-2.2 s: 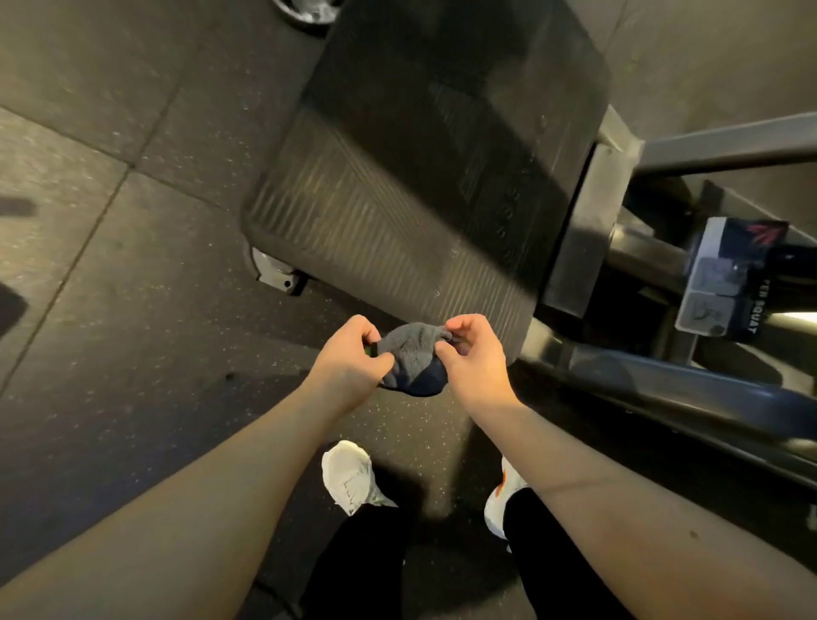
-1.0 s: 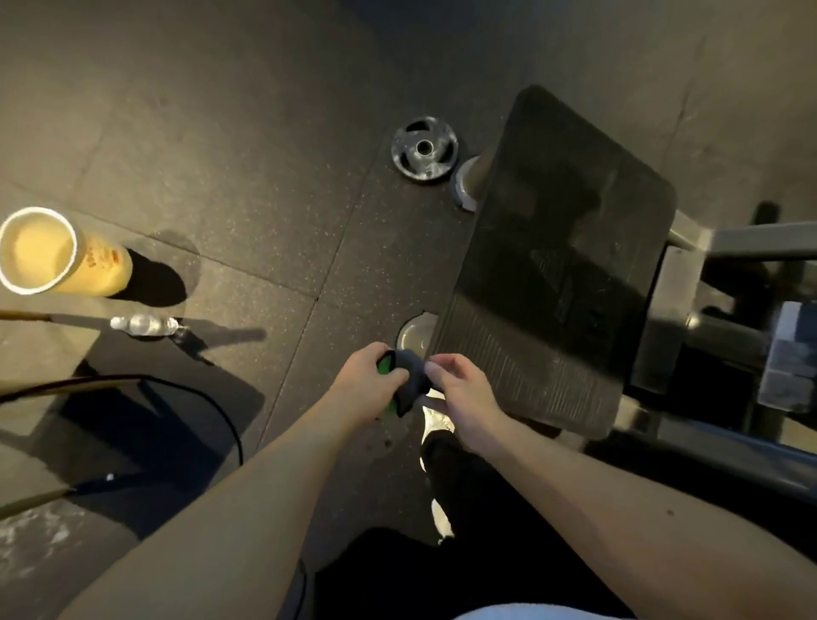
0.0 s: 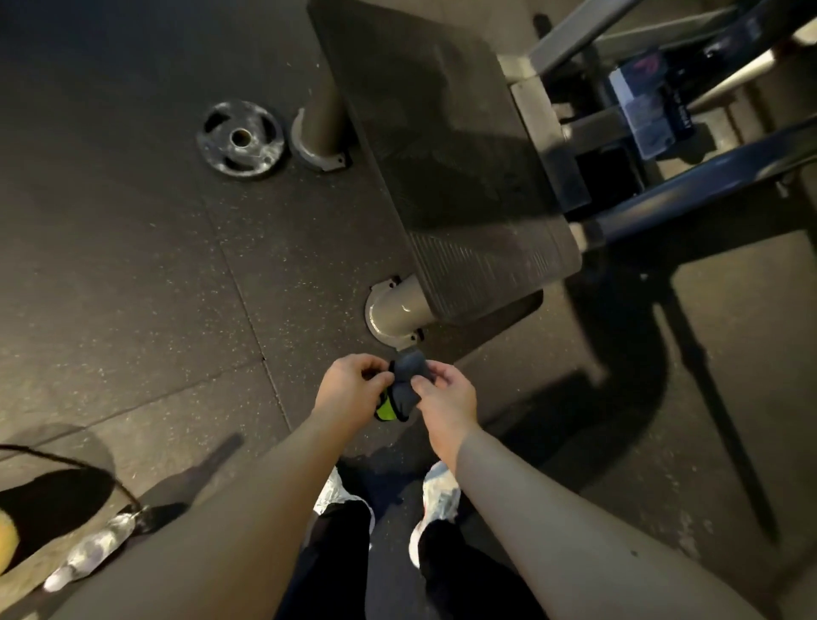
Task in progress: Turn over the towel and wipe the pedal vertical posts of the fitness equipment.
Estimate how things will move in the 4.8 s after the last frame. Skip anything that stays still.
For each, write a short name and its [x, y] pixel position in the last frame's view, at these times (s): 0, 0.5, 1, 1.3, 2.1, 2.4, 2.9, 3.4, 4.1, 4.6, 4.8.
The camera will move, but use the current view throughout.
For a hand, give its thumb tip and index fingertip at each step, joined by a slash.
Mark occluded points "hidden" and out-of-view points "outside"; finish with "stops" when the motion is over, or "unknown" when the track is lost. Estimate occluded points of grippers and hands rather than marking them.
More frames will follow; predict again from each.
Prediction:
gray and green towel: [402, 385] [427, 382] [426, 337] [442, 330] [421, 323] [431, 321] [409, 322] [398, 332] [394, 328] [387, 345] [391, 353]
left hand: [389, 371]/[391, 365] [426, 369]/[427, 366] [410, 322]/[403, 318] [424, 305]/[418, 283] [416, 304]/[414, 282] [416, 305]/[414, 281] [404, 307]/[401, 289] [393, 313]/[393, 294] [393, 312]/[388, 306] [394, 344]/[392, 330] [398, 348]/[397, 337]
right hand: [414, 383]/[421, 364] [429, 374]/[436, 366] [436, 330]/[444, 326] [456, 314]/[464, 320] [435, 311]/[444, 320] [428, 319]/[452, 319] [410, 316]/[422, 323] [400, 329]/[411, 330] [391, 327]/[400, 326] [394, 342]/[400, 342] [399, 351]/[404, 346]

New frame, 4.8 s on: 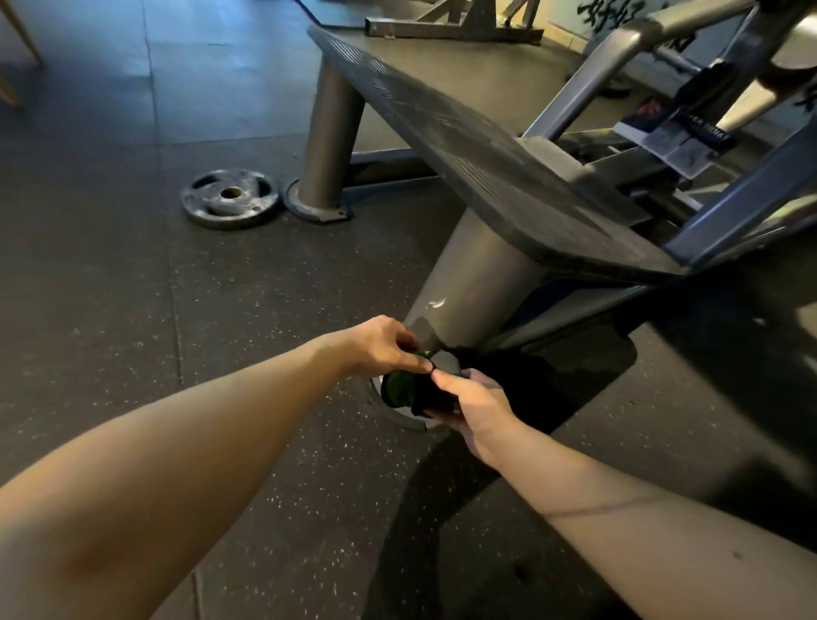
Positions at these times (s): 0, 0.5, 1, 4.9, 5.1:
gray and green towel: [416, 387] [425, 354] [425, 270] [417, 328] [441, 255]
left hand: [429, 368]/[424, 357] [421, 316]/[402, 315] [415, 253]/[420, 244] [417, 315]/[414, 322] [441, 259]/[442, 256]
right hand: [430, 379]/[439, 375] [425, 342]/[422, 338] [485, 303]/[531, 296] [471, 298]/[504, 295] [470, 299]/[514, 298]

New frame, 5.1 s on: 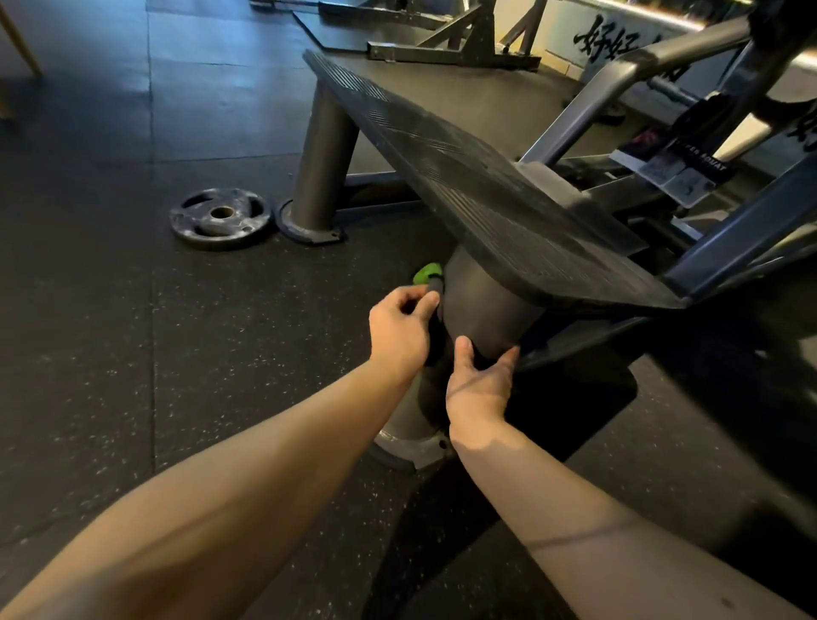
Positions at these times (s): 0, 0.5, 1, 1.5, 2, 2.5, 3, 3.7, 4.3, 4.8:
gray and green towel: [431, 291] [392, 368] [402, 344] [407, 327] [393, 362] [387, 364] [404, 331] [415, 368] hidden hidden
left hand: [431, 295]/[432, 292] [392, 357]/[394, 356] [399, 337]/[408, 337] [402, 337]/[410, 332] [393, 364]/[391, 368] [383, 358]/[380, 367] [399, 334]/[395, 340] [389, 363]/[404, 367] unknown
right hand: [461, 339]/[508, 337] [445, 349]/[512, 353] [424, 360]/[494, 365] [425, 363]/[491, 364] [423, 363]/[491, 364] [420, 366]/[490, 367] [419, 370]/[488, 369] [430, 369]/[421, 393] unknown

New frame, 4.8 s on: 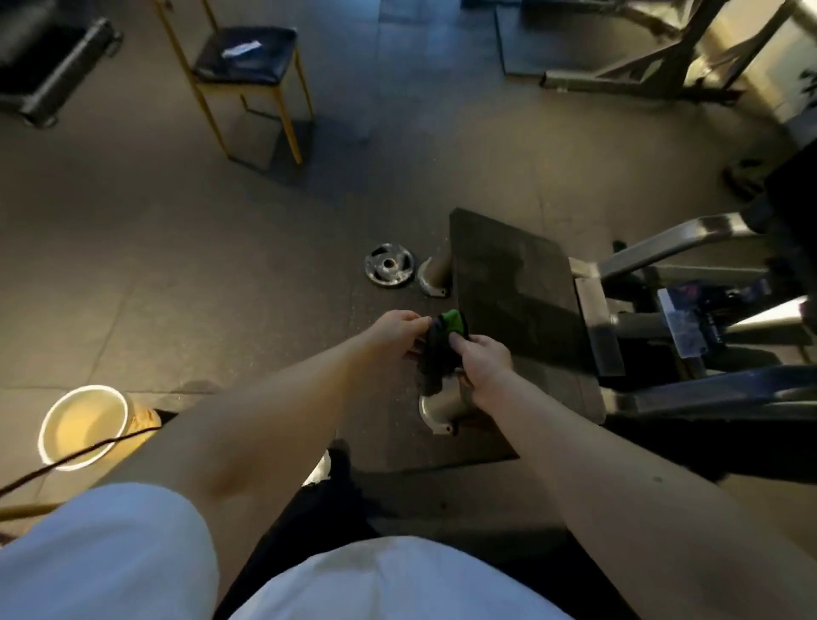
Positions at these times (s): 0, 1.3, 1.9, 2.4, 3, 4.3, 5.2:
gray and green towel: [439, 348] [366, 102] [398, 69] [390, 64] [372, 62] [445, 36] [455, 86]
left hand: [431, 322]/[434, 331] [358, 97]/[358, 93] [395, 48]/[391, 49] [393, 56]/[400, 59] [384, 56]/[394, 58] [448, 23]/[450, 28] [462, 90]/[464, 95]
right hand: [452, 338]/[455, 337] [374, 94]/[370, 104] [406, 66]/[414, 85] [389, 66]/[396, 67] [370, 59]/[378, 65] [430, 42]/[436, 58] [450, 80]/[448, 84]

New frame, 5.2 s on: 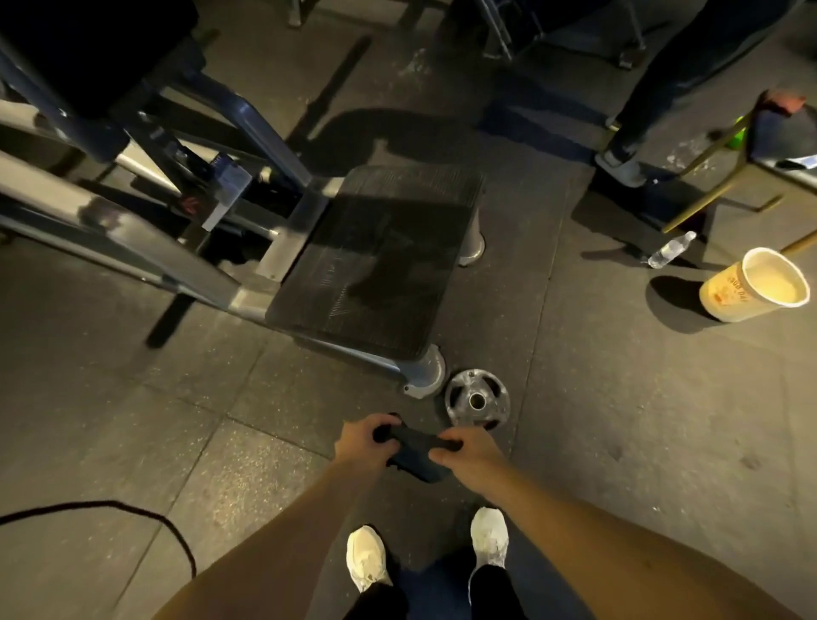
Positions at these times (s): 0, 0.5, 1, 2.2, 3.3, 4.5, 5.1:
gray and green towel: [416, 451] [444, 412] [444, 353] [424, 345] [436, 363] [429, 357] [430, 350]
left hand: [399, 447]/[404, 424] [434, 402]/[428, 391] [411, 363]/[399, 361] [416, 359]/[394, 347] [416, 359]/[396, 351] [416, 367]/[404, 364] [413, 363]/[401, 364]
right hand: [429, 456]/[432, 453] [446, 408]/[452, 409] [446, 344]/[443, 343] [427, 339]/[427, 324] [438, 355]/[432, 352] [433, 353]/[433, 341] [429, 352]/[429, 350]

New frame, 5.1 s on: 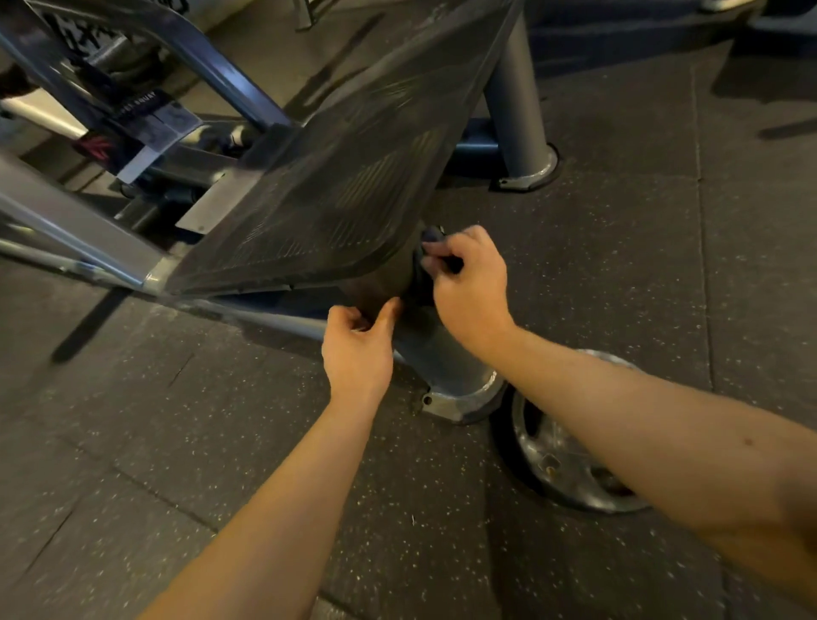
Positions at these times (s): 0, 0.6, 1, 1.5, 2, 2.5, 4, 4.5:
gray and green towel: [433, 260] [435, 246] [479, 351] [475, 346] [440, 266] [474, 329] [360, 307] [418, 356]
left hand: [394, 299]/[372, 310] [392, 303]/[372, 311] [399, 305]/[371, 308] [400, 306]/[371, 307] [402, 310]/[371, 310] [403, 312]/[372, 309] [366, 299]/[336, 300] [426, 350]/[414, 352]
right hand: [433, 265]/[430, 256] [426, 236]/[426, 209] [479, 348]/[475, 345] [476, 345]/[472, 345] [446, 267]/[440, 241] [480, 321]/[472, 302] [461, 310]/[458, 270] [456, 317]/[454, 273]

